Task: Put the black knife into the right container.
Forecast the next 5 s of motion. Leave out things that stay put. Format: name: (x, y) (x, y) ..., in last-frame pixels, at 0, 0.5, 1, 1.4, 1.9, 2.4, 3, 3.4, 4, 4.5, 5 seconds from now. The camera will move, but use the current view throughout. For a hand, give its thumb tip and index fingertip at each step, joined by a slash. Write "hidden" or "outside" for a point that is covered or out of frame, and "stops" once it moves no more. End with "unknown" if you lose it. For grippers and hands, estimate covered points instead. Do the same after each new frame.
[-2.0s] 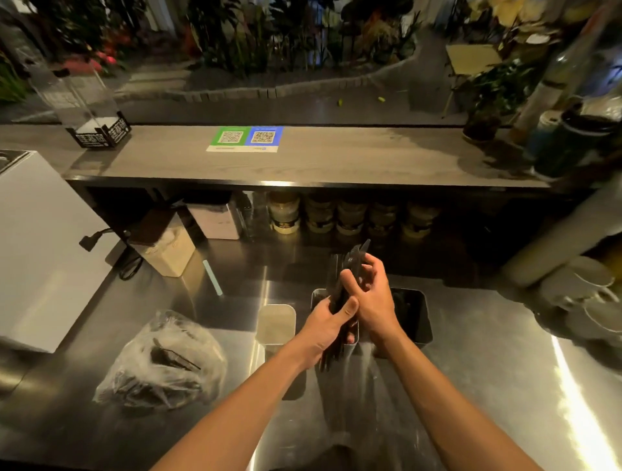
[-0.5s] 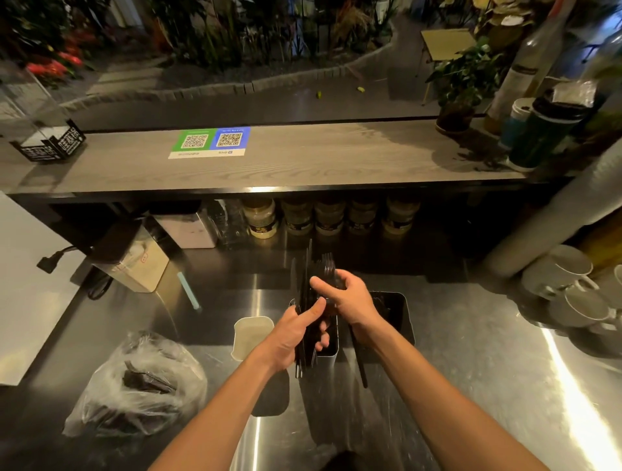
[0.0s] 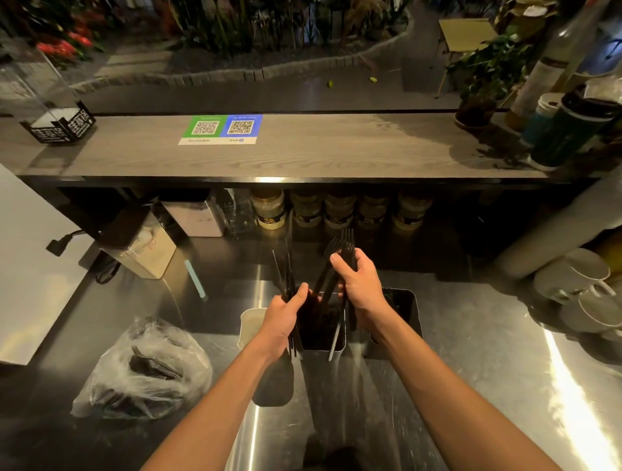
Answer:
bunch of black plastic knives: (289, 291) (279, 290) (286, 294) (286, 298) (285, 302) (282, 300) (295, 301) (288, 283) (299, 282) (338, 286) (387, 273)
bunch of black plastic forks: (342, 277) (323, 274) (324, 287) (326, 302) (323, 316) hidden hidden hidden hidden hidden hidden
left hand: (312, 278)/(316, 295) (295, 278)/(304, 283) (309, 298)/(306, 295) (310, 306)/(309, 303) (311, 311)/(310, 301) (303, 297)/(302, 310) (311, 293)/(322, 303) (292, 285)/(301, 287) (303, 279)/(312, 295) (355, 275)/(362, 290) (404, 290)/(403, 285)
right hand: (333, 254)/(332, 255) (313, 255)/(315, 253) (311, 281)/(313, 280) (312, 300)/(320, 300) (328, 300)/(317, 306) (319, 308)/(314, 297) (321, 274)/(317, 269) (330, 264)/(350, 228) (325, 282)/(318, 282) (361, 261)/(353, 253) (389, 259)/(391, 248)

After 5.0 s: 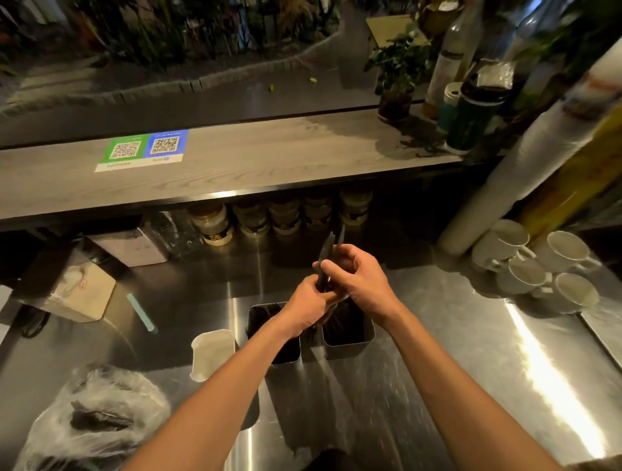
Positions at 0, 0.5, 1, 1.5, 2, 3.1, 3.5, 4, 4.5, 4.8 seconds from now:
bunch of black plastic knives: (326, 275) (348, 271) (344, 297) (343, 303) hidden hidden hidden hidden hidden hidden
left hand: (345, 288)/(343, 283) (358, 277)/(361, 261) (337, 295)/(342, 290) (335, 305)/(337, 285) (311, 300)/(304, 275) (70, 398)/(72, 386) (57, 429)/(26, 434) (49, 447)/(37, 427) (61, 440)/(33, 463) (64, 453)/(46, 461)
right hand: (323, 262)/(326, 249) (343, 267)/(340, 258) (343, 302)/(342, 291) (348, 305)/(348, 289) (325, 302)/(325, 282) (71, 393)/(67, 393) (94, 414)/(100, 404) (87, 427)/(102, 414) (90, 430)/(103, 414) (91, 421)/(103, 416)

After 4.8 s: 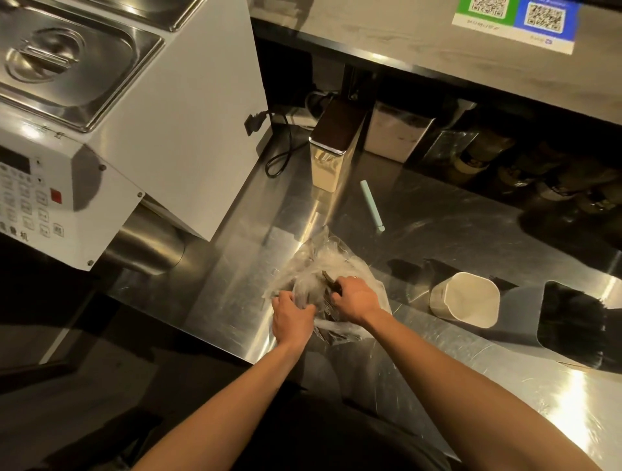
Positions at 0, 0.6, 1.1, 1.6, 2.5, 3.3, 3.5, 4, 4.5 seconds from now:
clear plastic bag: (328, 285) (328, 286) (325, 285) (327, 283) (334, 289) (342, 292) (348, 297) stops
bunch of black plastic forks: hidden (324, 298) (317, 299) (320, 292) (338, 290) (367, 290) (369, 285) (366, 259) (346, 243)
left hand: (312, 304)/(298, 302) (311, 309)/(296, 309) (296, 314)/(289, 303) (302, 304)/(297, 294) (306, 300)/(299, 295) (306, 298)/(293, 287) (322, 296)/(301, 261) (380, 247)/(390, 253) (360, 222)/(368, 231)
right hand: (334, 290)/(336, 289) (323, 313)/(327, 308) (316, 314)/(329, 289) (323, 300)/(333, 293) (334, 301)/(340, 293) (362, 307)/(364, 303) (359, 298)/(368, 300) (354, 277)/(359, 285) (370, 248)/(355, 266)

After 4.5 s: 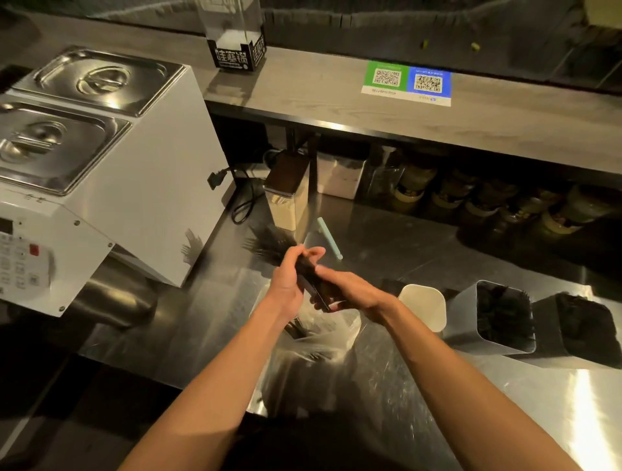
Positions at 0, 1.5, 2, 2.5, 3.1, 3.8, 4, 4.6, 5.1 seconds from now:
bunch of black plastic forks: (296, 267) (428, 296) (483, 289) (574, 295) (592, 302) (580, 283) (562, 272) (554, 270) (554, 272)
bunch of black plastic knives: hidden (458, 280) (568, 280) outside (604, 315) hidden hidden hidden hidden
left hand: (307, 248)/(313, 254) (454, 285)/(464, 292) (499, 271)/(522, 289) (595, 277)/(599, 293) outside/(617, 308) (600, 266)/(596, 280) (581, 262)/(562, 264) (571, 266)/(567, 281) (585, 269)/(568, 281)
right hand: (315, 267)/(309, 288) (460, 255)/(448, 267) (588, 254)/(567, 258) outside (616, 313)/(603, 311) (608, 270)/(588, 261) (593, 259)/(586, 247) (581, 265)/(571, 260) (584, 269)/(573, 262)

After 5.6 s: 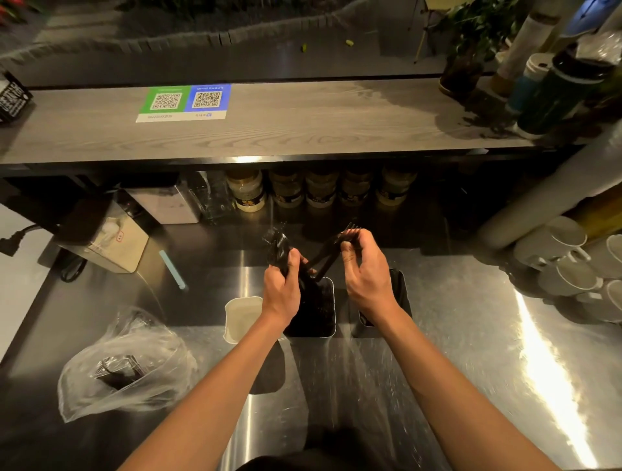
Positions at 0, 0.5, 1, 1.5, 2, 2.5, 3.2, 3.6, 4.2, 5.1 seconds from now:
bunch of black plastic forks: (289, 260) (288, 252) (273, 247) (294, 261) (295, 278) (300, 278) (298, 279) (297, 282) (292, 282) (298, 288)
small bunch of black plastic forks: (332, 251) (328, 249) (337, 250) (326, 271) (323, 273) (320, 272) hidden hidden hidden hidden
left hand: (294, 251)/(308, 264) (300, 249)/(297, 242) (280, 235)/(286, 240) (306, 253)/(312, 265) (310, 275)/(312, 273) (312, 290)/(308, 276) (306, 279)/(306, 271) (304, 287)/(304, 275) (301, 278)/(301, 270) (316, 294)/(299, 262)
right hand: (343, 242)/(339, 242) (339, 241)/(336, 242) (333, 244)/(337, 236) (315, 274)/(319, 268) (316, 278)/(316, 271) (311, 283)/(309, 263) (308, 274)/(308, 274) (304, 284)/(309, 280) (314, 265)/(310, 258) (296, 275)/(300, 268)

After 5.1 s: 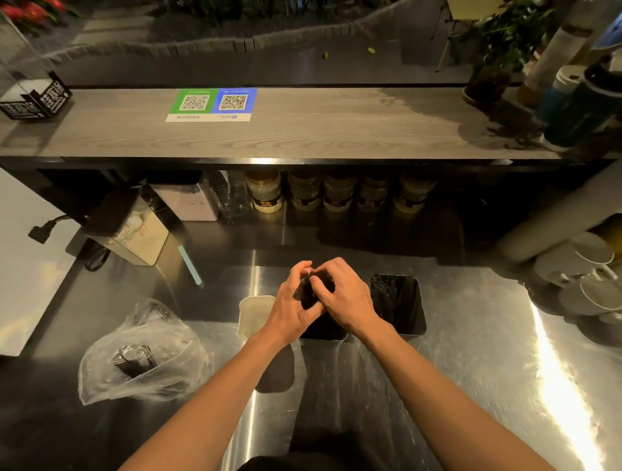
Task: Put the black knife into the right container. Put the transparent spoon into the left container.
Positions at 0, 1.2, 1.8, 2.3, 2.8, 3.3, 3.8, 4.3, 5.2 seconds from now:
clear plastic bag: (143, 355) (143, 355) (143, 355) (143, 355) (143, 355) (143, 355) (157, 344) (164, 355) (171, 352)
left hand: (331, 296)/(315, 264) (307, 288)/(309, 274) (309, 292)/(309, 275) (305, 291)/(311, 280) (288, 293)/(296, 283) (180, 302)/(196, 298) (111, 354)/(102, 336) (116, 371)/(107, 374) (105, 362)/(105, 368)
right hand: (312, 276)/(316, 270) (315, 289)/(309, 273) (315, 308)/(315, 279) (313, 312)/(316, 282) (295, 312)/(294, 288) (196, 319)/(189, 313) (132, 355)/(136, 355) (141, 387)/(157, 361) (143, 373)/(158, 354)

